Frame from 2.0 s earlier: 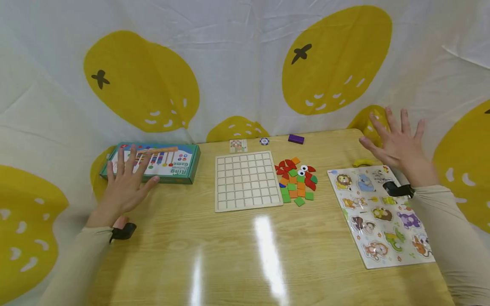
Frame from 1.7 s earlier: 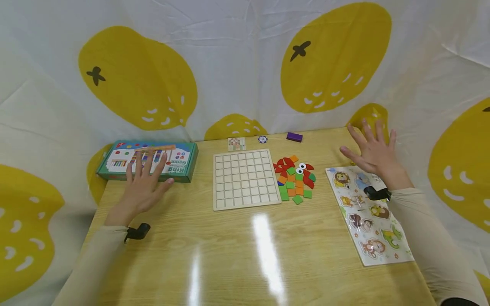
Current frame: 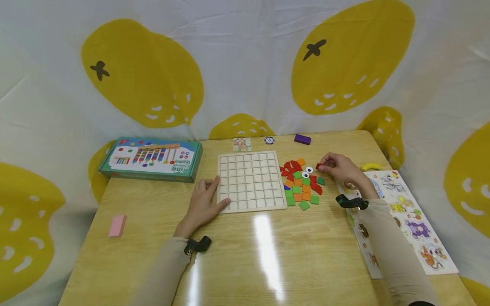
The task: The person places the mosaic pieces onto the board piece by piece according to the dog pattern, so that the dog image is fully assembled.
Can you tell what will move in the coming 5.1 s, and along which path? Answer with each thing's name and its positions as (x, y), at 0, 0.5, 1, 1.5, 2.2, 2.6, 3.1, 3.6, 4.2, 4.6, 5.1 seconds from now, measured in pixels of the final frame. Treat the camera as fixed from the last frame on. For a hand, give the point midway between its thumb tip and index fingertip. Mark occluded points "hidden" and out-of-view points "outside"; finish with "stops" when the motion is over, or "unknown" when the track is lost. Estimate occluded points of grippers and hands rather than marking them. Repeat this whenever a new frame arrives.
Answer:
red quarter-circle tile: (318, 166) (266, 151) (230, 158) stops
orange square tile: (301, 162) (301, 162) (301, 162) (301, 162) (302, 163) (280, 144) (239, 156) stops
red quarter-circle tile: (295, 164) (295, 164) (295, 164) (295, 164) (295, 164) (295, 164) (295, 164) (295, 164) (295, 164) (293, 162) (262, 147)
right hand: (321, 166) (268, 149) (231, 155) (233, 155) (303, 163) (280, 143) (238, 156) (238, 157) (294, 162) (294, 163) (262, 148)

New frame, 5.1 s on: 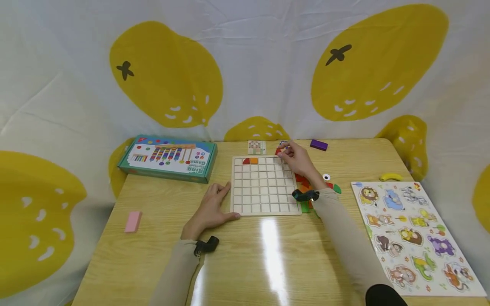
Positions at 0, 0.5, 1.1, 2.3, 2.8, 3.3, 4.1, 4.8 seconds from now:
red quarter-circle tile: (278, 151) (262, 159) stops
red quarter-circle tile: (303, 170) (303, 170) hidden (287, 157) (246, 161) (237, 168) stops
right hand: (279, 152) (261, 158) (273, 155) (287, 155) (245, 162) (236, 168) (299, 172) (315, 183)

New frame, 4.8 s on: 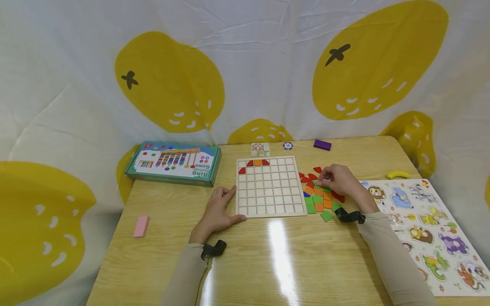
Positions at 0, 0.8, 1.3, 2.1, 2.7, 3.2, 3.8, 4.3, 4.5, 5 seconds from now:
green square tile: (318, 182) (274, 166) (243, 177) stops
red quarter-circle tile: (312, 177) (312, 177) (312, 177) (313, 176) (313, 175) (267, 171) (243, 183) stops
right hand: (320, 184) (276, 167) (243, 178) (275, 172) (314, 175) (268, 172) (244, 184) (239, 185) (240, 185) (319, 167)

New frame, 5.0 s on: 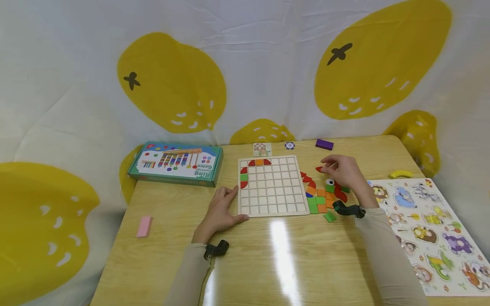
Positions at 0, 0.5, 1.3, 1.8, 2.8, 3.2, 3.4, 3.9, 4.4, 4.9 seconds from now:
round eye tile: (333, 176) (333, 176) (274, 162) (252, 169) stops
round eye tile: (330, 182) (330, 182) (330, 182) (330, 182) (330, 182) (330, 182) (329, 182) (327, 182) (326, 166) (294, 162)
right hand: (322, 167) (333, 173) (274, 162) (251, 169) (264, 165) (321, 170) (326, 175) (326, 182) (325, 166) (295, 163)

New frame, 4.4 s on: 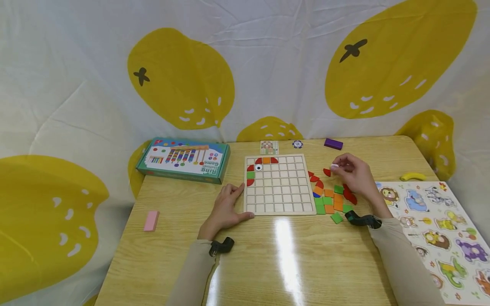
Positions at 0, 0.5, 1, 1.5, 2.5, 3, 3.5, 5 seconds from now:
round eye tile: (335, 167) (302, 161) (277, 165) stops
red triangle tile: (311, 174) hidden hidden hidden (311, 175) (313, 164) (281, 162) (267, 167)
right hand: (333, 167) (302, 162) (277, 165) (275, 169) (311, 175) (312, 163) (280, 162) (267, 169)

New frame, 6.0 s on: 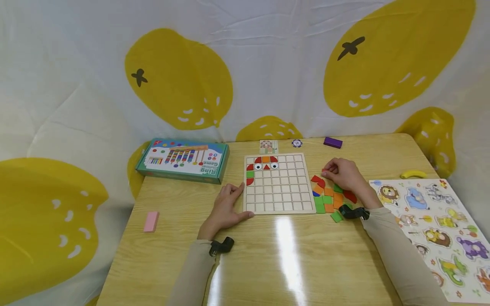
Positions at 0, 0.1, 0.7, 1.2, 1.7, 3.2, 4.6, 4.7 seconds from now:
red quarter-circle tile: (325, 172) (325, 172) (316, 165) (305, 166) (277, 171) stops
red quarter-circle tile: (315, 178) (315, 178) (315, 178) (315, 178) (315, 178) (315, 180) (275, 180) (274, 180)
right hand: (325, 173) (326, 173) (317, 166) (305, 167) (276, 172) (316, 181) (277, 181) (277, 180)

